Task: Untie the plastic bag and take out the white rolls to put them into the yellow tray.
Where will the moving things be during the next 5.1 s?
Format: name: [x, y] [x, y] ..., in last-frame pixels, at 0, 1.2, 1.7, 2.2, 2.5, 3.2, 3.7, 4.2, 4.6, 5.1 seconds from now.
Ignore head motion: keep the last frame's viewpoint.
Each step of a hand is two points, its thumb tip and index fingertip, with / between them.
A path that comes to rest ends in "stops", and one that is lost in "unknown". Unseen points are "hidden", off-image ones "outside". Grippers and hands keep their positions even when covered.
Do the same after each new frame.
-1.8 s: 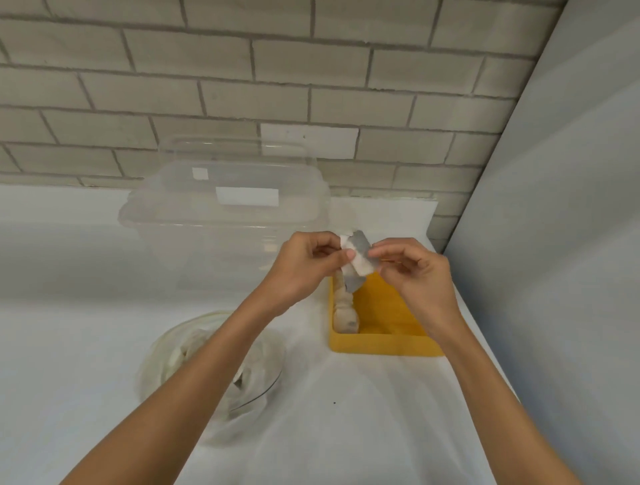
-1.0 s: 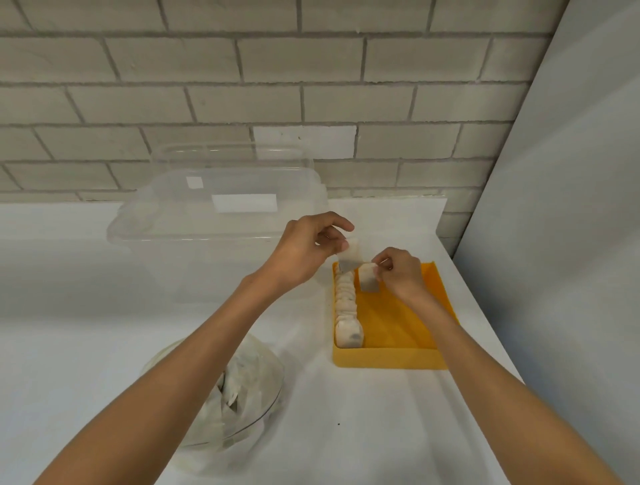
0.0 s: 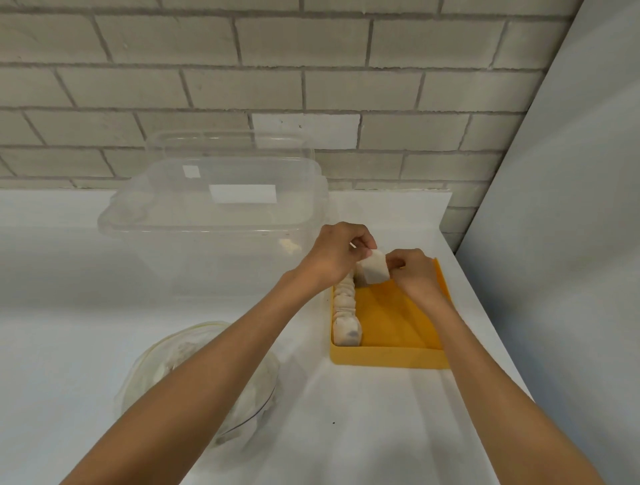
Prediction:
white roll: [372, 268] [362, 272] [358, 276] [354, 281] stops
white roll: hidden hidden hidden hidden hidden [207, 369] [198, 344] [171, 347] [169, 340] [242, 338]
white roll: hidden hidden hidden hidden hidden hidden hidden [193, 406] [206, 400] [243, 308]
left hand: [366, 248]/[374, 247] [338, 279]/[345, 263] [324, 288]/[329, 272] [197, 358]/[212, 362] [212, 388]/[215, 383] [216, 367]/[209, 364] [195, 328]/[199, 329] [173, 324]/[177, 320] [167, 321]/[168, 317] [227, 304]/[243, 314]
right hand: [393, 266]/[380, 260] [375, 273]/[373, 274] [346, 269]/[338, 269] [234, 355]/[215, 364] [226, 368]/[218, 376] [214, 340]/[213, 339] [202, 349]/[203, 296] [204, 402]/[183, 400] [200, 389]/[203, 380] [255, 312]/[252, 309]

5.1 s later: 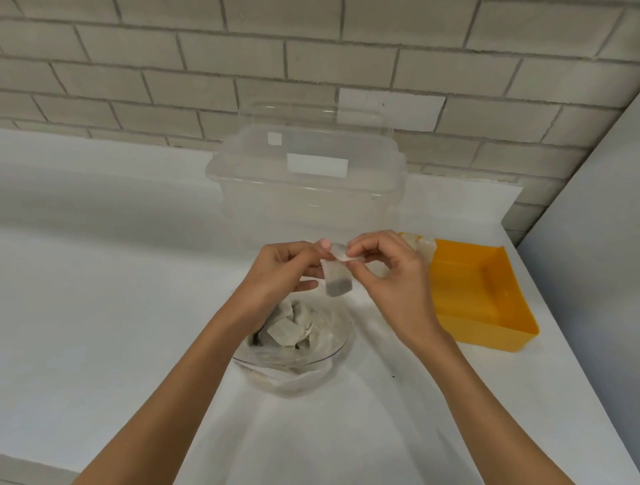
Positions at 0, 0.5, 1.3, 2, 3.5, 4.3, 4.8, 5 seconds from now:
white roll: [337, 278] [382, 252] [426, 241] [436, 259] [426, 255] stops
white roll: [340, 252] [392, 231] [432, 258] hidden hidden hidden hidden hidden
white roll: hidden hidden hidden hidden hidden [287, 329] [286, 299] [279, 294]
left hand: [328, 246]/[337, 259] [386, 235]/[387, 238] [427, 225]/[434, 222] [436, 241]/[441, 240] [410, 259]/[412, 245] [288, 291]/[295, 286] [286, 303]/[293, 288] [283, 285]/[282, 285]
right hand: [349, 258]/[349, 253] [411, 216]/[405, 211] [444, 250]/[439, 249] [453, 255]/[451, 245] [442, 261]/[449, 251] [313, 320]/[295, 311] [294, 293]/[293, 289] [298, 288]/[293, 280]

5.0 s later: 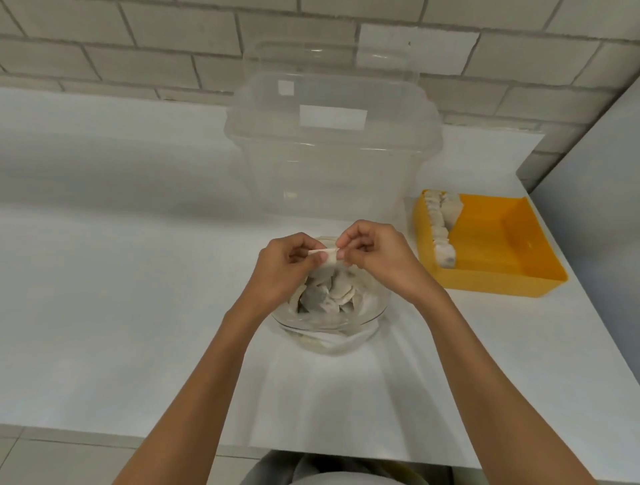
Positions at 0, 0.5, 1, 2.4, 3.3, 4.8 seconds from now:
white roll: [325, 262] [323, 264] [372, 234] [457, 226] [462, 214] hidden
white roll: [341, 290] [342, 291] [395, 225] [456, 211] hidden hidden
left hand: [326, 252]/[324, 252] [322, 250]/[323, 251] [377, 219]/[380, 220] [453, 215]/[454, 216] [454, 203]/[459, 202] [427, 214]/[433, 213]
right hand: [341, 254]/[337, 247] [339, 282]/[335, 283] [399, 208]/[389, 206] [467, 210]/[464, 204] [462, 233]/[458, 229] [448, 207]/[441, 200]

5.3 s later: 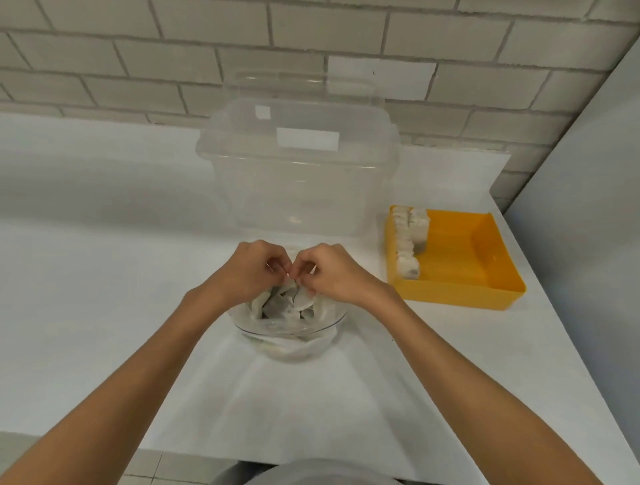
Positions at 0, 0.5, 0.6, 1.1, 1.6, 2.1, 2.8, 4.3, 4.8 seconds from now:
white roll: hidden [287, 277] [286, 267] [297, 248] [294, 236] [274, 261] [269, 258] [385, 211] [401, 216]
white roll: hidden hidden hidden hidden hidden hidden [292, 292] [401, 179] [432, 239]
left hand: [275, 275]/[290, 274] [287, 286]/[291, 270] [289, 277]/[293, 272] [311, 262]/[304, 242] [302, 231]/[302, 234] [273, 252]/[274, 251] [267, 246]/[269, 245] [381, 201]/[383, 187] [396, 205]/[397, 205]
right hand: [307, 277]/[293, 279] [296, 270]/[291, 271] [298, 257]/[294, 259] [305, 240]/[305, 241] [297, 239]/[293, 240] [288, 303]/[284, 304] [291, 291]/[291, 289] [417, 166]/[409, 159] [443, 224]/[434, 225]

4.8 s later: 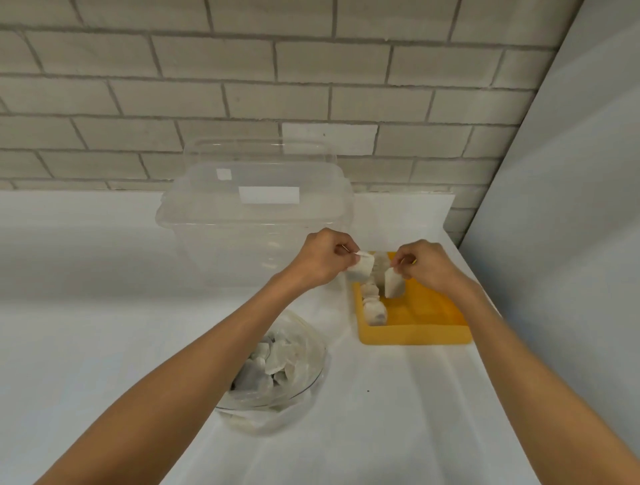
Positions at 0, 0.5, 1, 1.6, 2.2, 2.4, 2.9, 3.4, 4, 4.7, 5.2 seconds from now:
white roll: [361, 266] [366, 275] [374, 280] [391, 274] [387, 289] [386, 291] [387, 290] [384, 284] stops
white roll: hidden hidden hidden hidden hidden hidden hidden hidden hidden [274, 359] [268, 345]
left hand: [355, 256]/[357, 255] [371, 265]/[365, 265] [374, 269]/[373, 269] [391, 261]/[392, 260] [363, 274]/[361, 266] [363, 282]/[358, 272] [363, 284]/[357, 268] [363, 284]/[358, 268] [368, 281]/[359, 264] [256, 348]/[266, 345] [254, 349]/[262, 335]
right hand: [403, 268]/[394, 269] [392, 271]/[384, 270] [391, 270]/[387, 269] [396, 274]/[398, 279] [391, 291]/[394, 283] [392, 289]/[400, 283] [395, 289]/[396, 288] [390, 284]/[392, 281] [397, 281]/[402, 269] [285, 351]/[276, 346] [265, 333]/[267, 333]

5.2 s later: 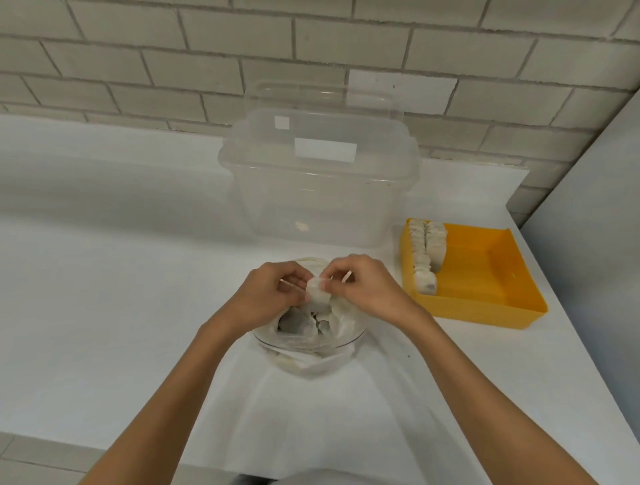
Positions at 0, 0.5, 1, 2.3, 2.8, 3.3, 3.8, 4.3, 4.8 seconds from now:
white roll: [318, 295] [301, 283] [294, 277] [377, 238] [398, 238] [394, 242] [399, 246] [441, 239] [450, 255]
white roll: hidden hidden hidden [402, 243] [445, 260] [436, 259] [436, 253] hidden hidden
left hand: [304, 297]/[313, 285] [306, 266]/[306, 267] [295, 263]/[301, 257] [383, 221]/[387, 223] [401, 222]/[406, 223] [397, 226]/[400, 227] [401, 229]/[405, 231] [439, 222]/[440, 225] [431, 249]/[432, 237]
right hand: [317, 283]/[318, 284] [312, 285]/[317, 275] [304, 332]/[314, 331] [407, 239]/[404, 236] [454, 251]/[450, 249] [440, 251]/[442, 246] [431, 267]/[449, 241] [461, 264]/[460, 246] [453, 255]/[462, 265]

